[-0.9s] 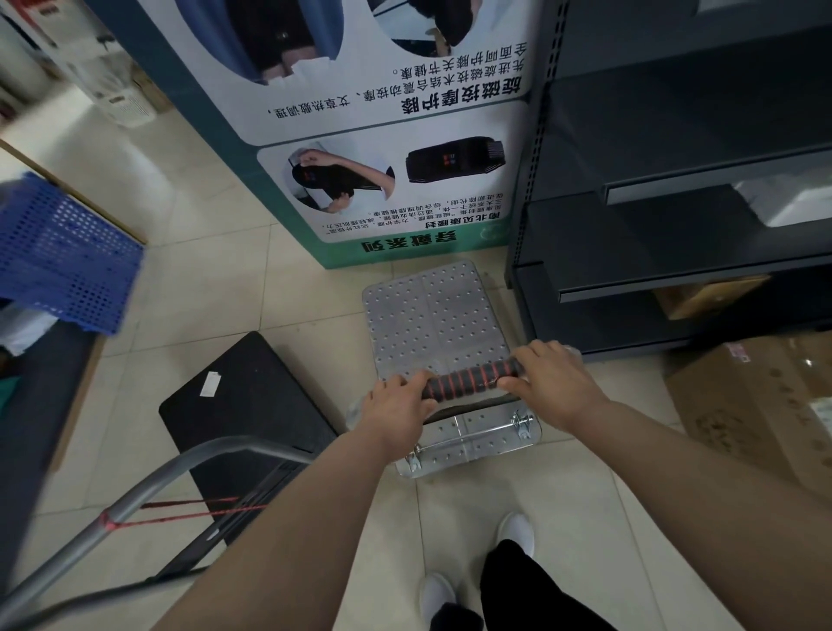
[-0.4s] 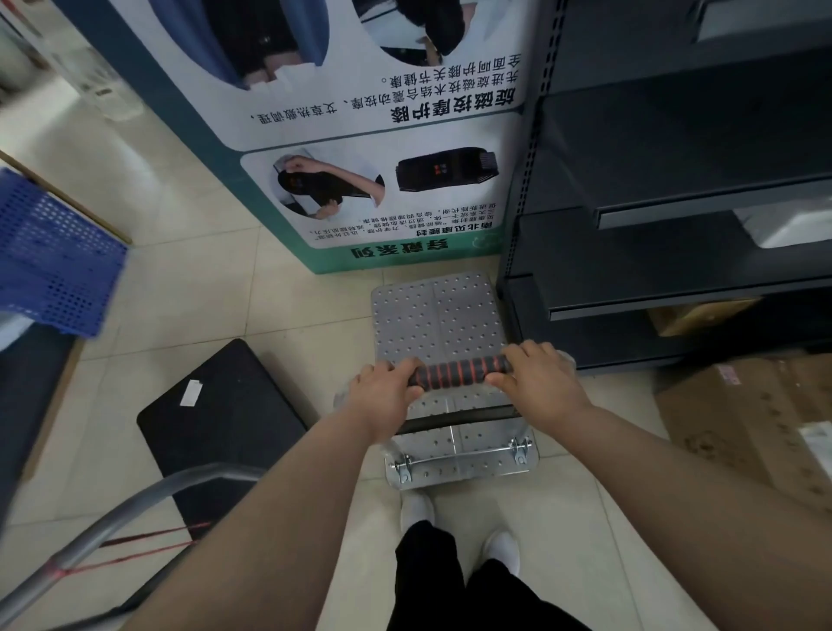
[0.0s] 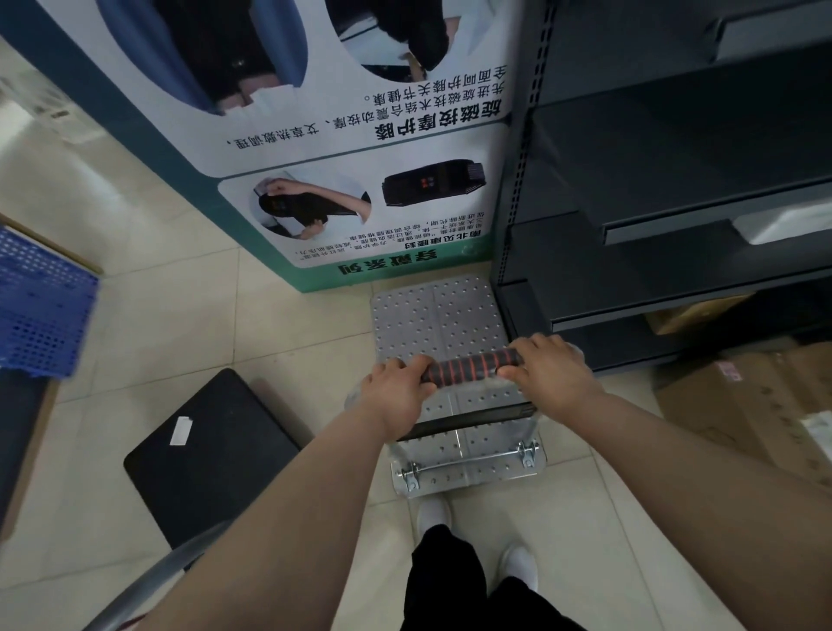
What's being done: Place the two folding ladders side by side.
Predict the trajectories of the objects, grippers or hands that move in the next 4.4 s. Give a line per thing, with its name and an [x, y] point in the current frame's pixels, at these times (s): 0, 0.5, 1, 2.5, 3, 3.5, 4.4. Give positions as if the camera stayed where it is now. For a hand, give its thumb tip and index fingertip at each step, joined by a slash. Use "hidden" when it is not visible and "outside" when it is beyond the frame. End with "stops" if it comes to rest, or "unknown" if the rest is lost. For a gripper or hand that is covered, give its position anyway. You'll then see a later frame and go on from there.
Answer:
silver metal platform trolley: [451, 373] [445, 348] [450, 355] [438, 357] stops
black platform trolley: [218, 468] [218, 468] [218, 468] [192, 531] [240, 522] [266, 491] [263, 419]
left hand: [430, 379]/[429, 362] [425, 337]/[425, 326] [421, 344]/[415, 310] outside outside outside [95, 506]/[112, 484]
right hand: [499, 365]/[513, 351] [492, 322]/[505, 311] [480, 339]/[480, 297] outside outside [205, 620]/[205, 584] [166, 493]/[177, 468]

